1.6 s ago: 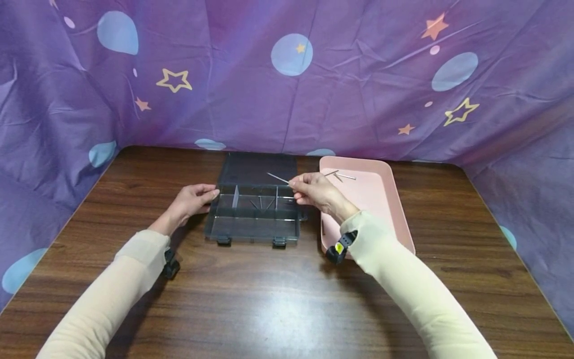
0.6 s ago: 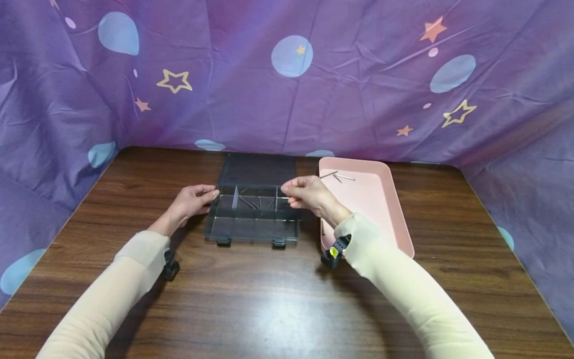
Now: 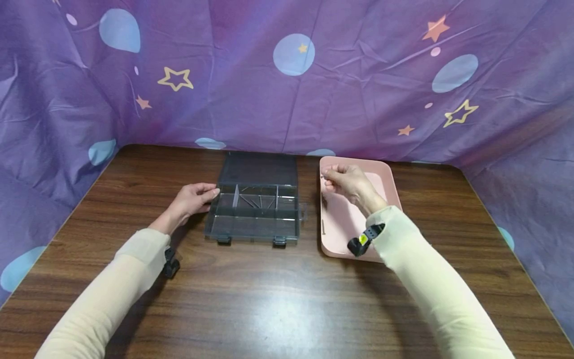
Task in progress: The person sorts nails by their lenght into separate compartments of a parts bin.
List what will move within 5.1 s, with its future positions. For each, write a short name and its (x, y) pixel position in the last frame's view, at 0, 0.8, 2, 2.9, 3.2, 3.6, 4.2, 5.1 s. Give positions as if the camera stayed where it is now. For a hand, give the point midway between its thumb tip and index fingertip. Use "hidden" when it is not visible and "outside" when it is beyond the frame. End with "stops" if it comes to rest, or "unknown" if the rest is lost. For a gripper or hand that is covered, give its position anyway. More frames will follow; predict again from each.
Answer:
right hand: (331, 173) (359, 170) (362, 179) (360, 182) (360, 183) (363, 183) (363, 182) (366, 178)

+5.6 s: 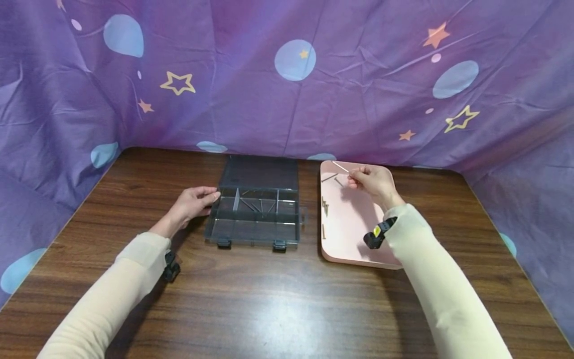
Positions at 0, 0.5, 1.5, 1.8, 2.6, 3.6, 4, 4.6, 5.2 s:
long silver nail: (341, 168) (309, 170) (260, 200) (267, 206) stops
right hand: (357, 175) (327, 176) (278, 197) (284, 191) (332, 167) (339, 179) (337, 180) (333, 182) (329, 183)

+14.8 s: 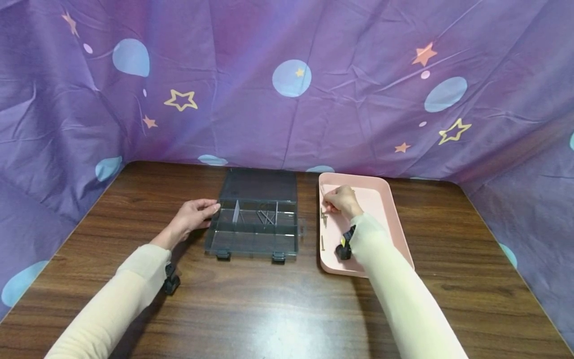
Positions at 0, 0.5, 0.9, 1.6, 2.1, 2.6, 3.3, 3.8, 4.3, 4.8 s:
long silver nail: (323, 193) (326, 190) (328, 187) (304, 177) (277, 190) (266, 208) (259, 216) stops
right hand: (334, 201) (335, 199) (335, 194) (312, 187) (288, 200) (279, 208) (295, 198) (308, 196) (332, 208) (338, 229)

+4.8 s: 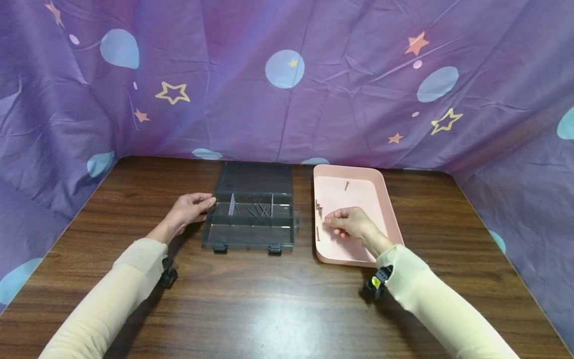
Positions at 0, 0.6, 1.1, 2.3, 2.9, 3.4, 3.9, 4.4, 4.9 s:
short brass nail: (317, 233) (317, 233) (317, 234) (318, 233) (319, 231) (318, 225) (318, 206) (301, 197) (285, 203)
right hand: (333, 221) (328, 230) (327, 232) (328, 233) (328, 232) (329, 228) (330, 210) (309, 198) (297, 202)

